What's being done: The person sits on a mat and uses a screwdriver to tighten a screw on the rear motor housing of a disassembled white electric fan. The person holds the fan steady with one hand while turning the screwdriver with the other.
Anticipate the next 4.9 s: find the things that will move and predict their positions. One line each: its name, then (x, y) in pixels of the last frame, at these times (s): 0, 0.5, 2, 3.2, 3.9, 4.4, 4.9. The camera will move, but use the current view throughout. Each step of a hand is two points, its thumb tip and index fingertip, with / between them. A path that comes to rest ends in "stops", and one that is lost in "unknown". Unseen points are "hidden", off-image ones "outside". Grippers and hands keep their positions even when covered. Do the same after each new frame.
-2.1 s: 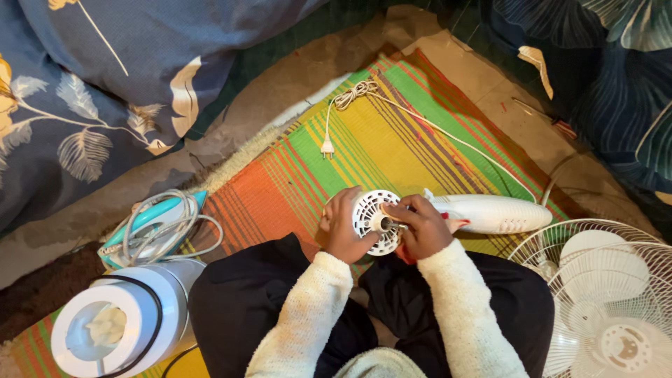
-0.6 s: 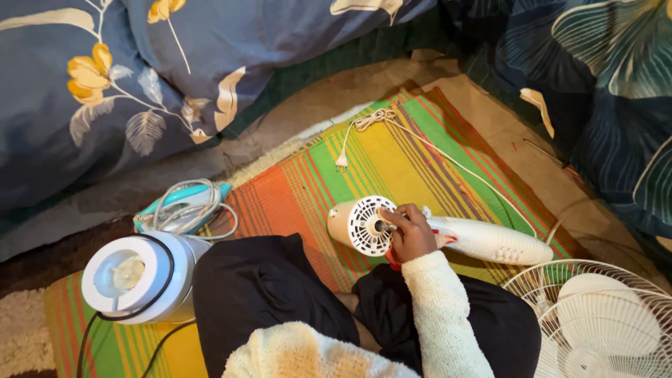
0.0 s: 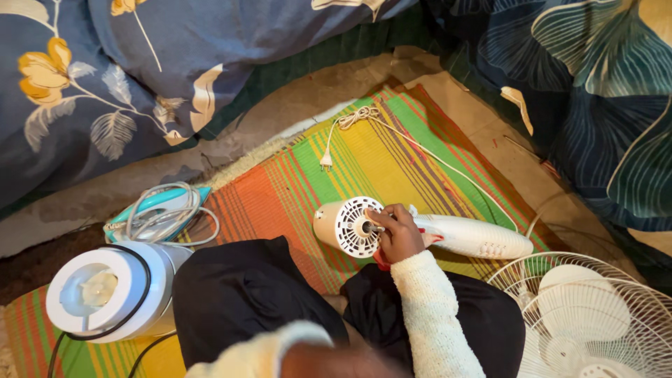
white electric fan body with motor housing: (430, 229) (425, 226) (412, 223) stops
red and cream cloth: (413, 240) (406, 240) (380, 254) (378, 247) (383, 256) (393, 259) (395, 260)
left hand: (379, 333)/(382, 289) (348, 258)/(349, 193) (343, 254)/(348, 190) (340, 242)/(349, 191) (341, 247)/(347, 191) (345, 252)/(348, 189) (347, 253)/(347, 190)
right hand: (386, 231)/(370, 213) (381, 230)/(368, 210) (354, 237)/(349, 213) (342, 240)/(336, 220) (350, 253)/(337, 233) (364, 255)/(352, 234) (364, 254)/(352, 231)

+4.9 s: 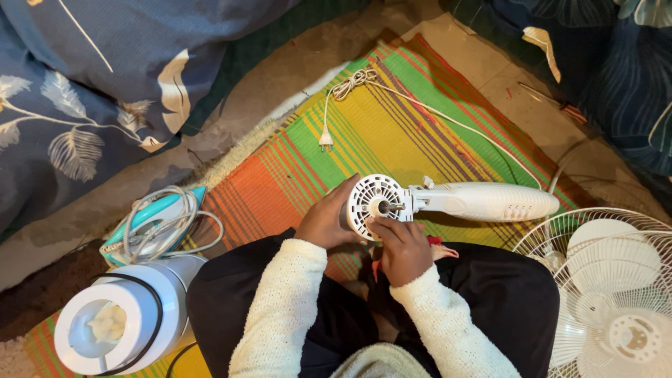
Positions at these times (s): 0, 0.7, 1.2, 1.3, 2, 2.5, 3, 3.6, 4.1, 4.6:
red and cream cloth: (423, 248) (415, 257) (404, 254) (404, 253) (421, 255) (419, 259) (419, 255) (415, 256) (408, 275) (423, 259)
right hand: (387, 243)/(371, 222) (398, 233)/(389, 218) (380, 226)/(387, 220) (379, 225)/(388, 221) (381, 242)/(378, 226) (385, 245)/(376, 233) (392, 236)/(386, 222) (379, 245)/(376, 230) (389, 254)/(381, 242) (389, 252)/(382, 235)

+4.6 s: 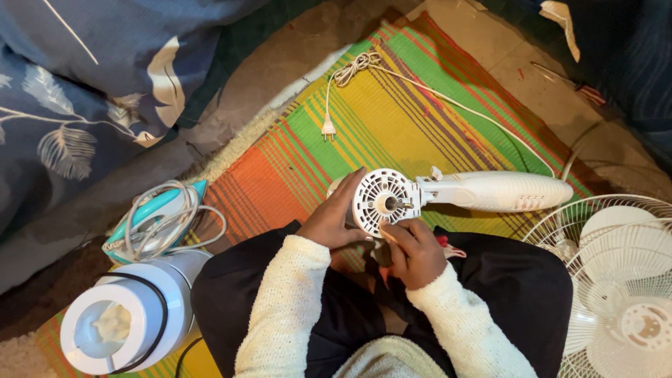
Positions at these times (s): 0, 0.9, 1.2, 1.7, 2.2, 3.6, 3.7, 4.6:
red and cream cloth: (427, 250) (430, 245) (434, 242) (437, 243) (433, 251) (439, 250) stops
right hand: (392, 242)/(385, 226) (393, 239)/(385, 227) (392, 237)/(386, 224) (392, 241)/(386, 230) (394, 246)/(385, 229) (401, 247)/(389, 232) (407, 242)/(394, 228) (407, 250)/(394, 236)

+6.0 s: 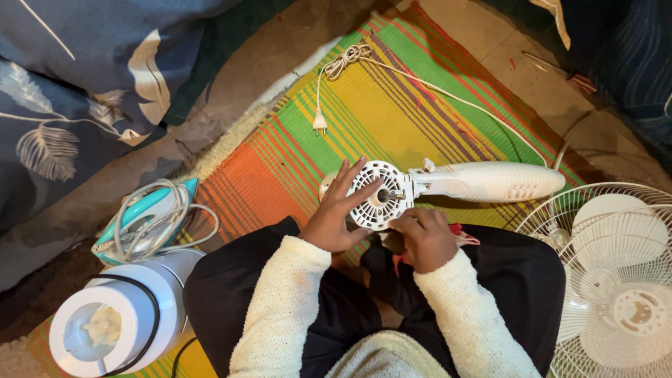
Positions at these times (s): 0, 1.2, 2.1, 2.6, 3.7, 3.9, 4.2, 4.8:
red and cream cloth: (444, 237) (454, 236) (446, 236) (434, 239) (420, 234) (419, 236) (428, 226) (423, 245)
right hand: (406, 238)/(394, 226) (419, 225)/(409, 214) (411, 219)/(401, 212) (413, 221)/(407, 213) (401, 209)/(405, 201) (403, 217)/(400, 208) (407, 199)/(410, 189) (401, 225)/(395, 209)

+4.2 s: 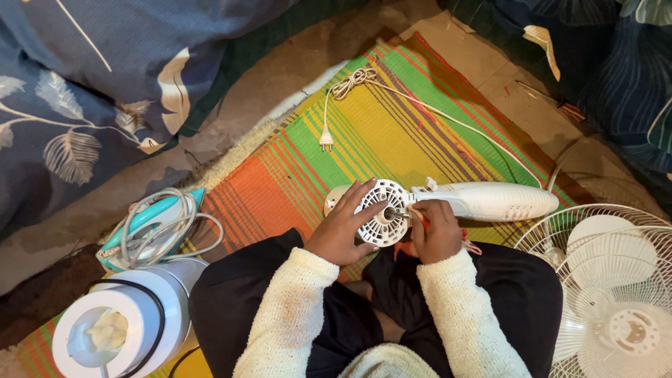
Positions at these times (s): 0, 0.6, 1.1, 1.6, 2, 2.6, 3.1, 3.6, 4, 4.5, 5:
white electric fan body with motor housing: (441, 195) (441, 201) (445, 197) (448, 199) (450, 197) (447, 199) (459, 195) (451, 199) stops
red and cream cloth: (435, 242) (430, 260) (434, 243) (440, 254) (442, 244) (443, 247) (453, 232) (456, 246) (457, 241) (456, 232) (455, 233)
left hand: (376, 252)/(388, 205) (376, 252)/(388, 205) (377, 249)/(387, 202) (378, 252)/(387, 204) (377, 250)/(386, 204) (376, 250)/(384, 204) (377, 250)/(386, 204) (378, 251)/(388, 204) (381, 250)/(389, 204) (382, 249)/(378, 185) (379, 250)/(392, 212)
right hand: (414, 215)/(418, 206) (408, 241)/(403, 225) (411, 216)/(410, 205) (419, 233)/(418, 219) (417, 223)/(415, 213) (422, 232)/(410, 217) (422, 208)/(417, 199) (425, 232)/(419, 225) (428, 216)/(424, 208) (411, 221)/(407, 205) (418, 214)/(415, 201)

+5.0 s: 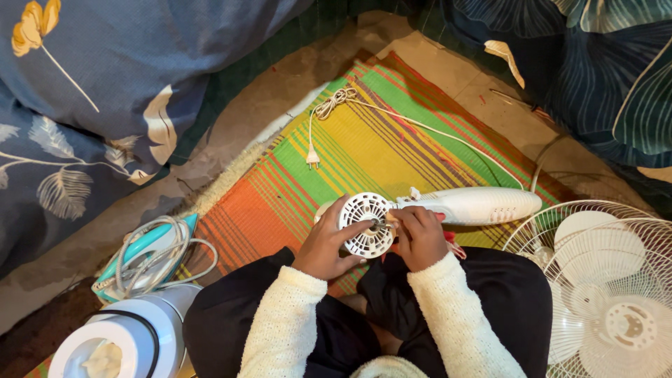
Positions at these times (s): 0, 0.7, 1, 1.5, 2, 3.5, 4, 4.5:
red and cream cloth: (435, 242) (434, 240) (437, 238) (435, 237) (436, 231) (437, 222) (435, 214) (437, 215)
left hand: (362, 264)/(371, 225) (366, 261)/(369, 211) (366, 266)/(368, 210) (365, 268)/(368, 211) (364, 268)/(369, 212) (365, 269)/(369, 213) (365, 269)/(369, 211) (365, 268)/(359, 208)
right hand: (398, 225)/(394, 213) (394, 231)/(384, 219) (401, 227)/(392, 217) (399, 232)/(385, 222) (394, 229)/(383, 219) (391, 220)/(382, 213) (386, 220)/(378, 211) (393, 211)/(383, 201)

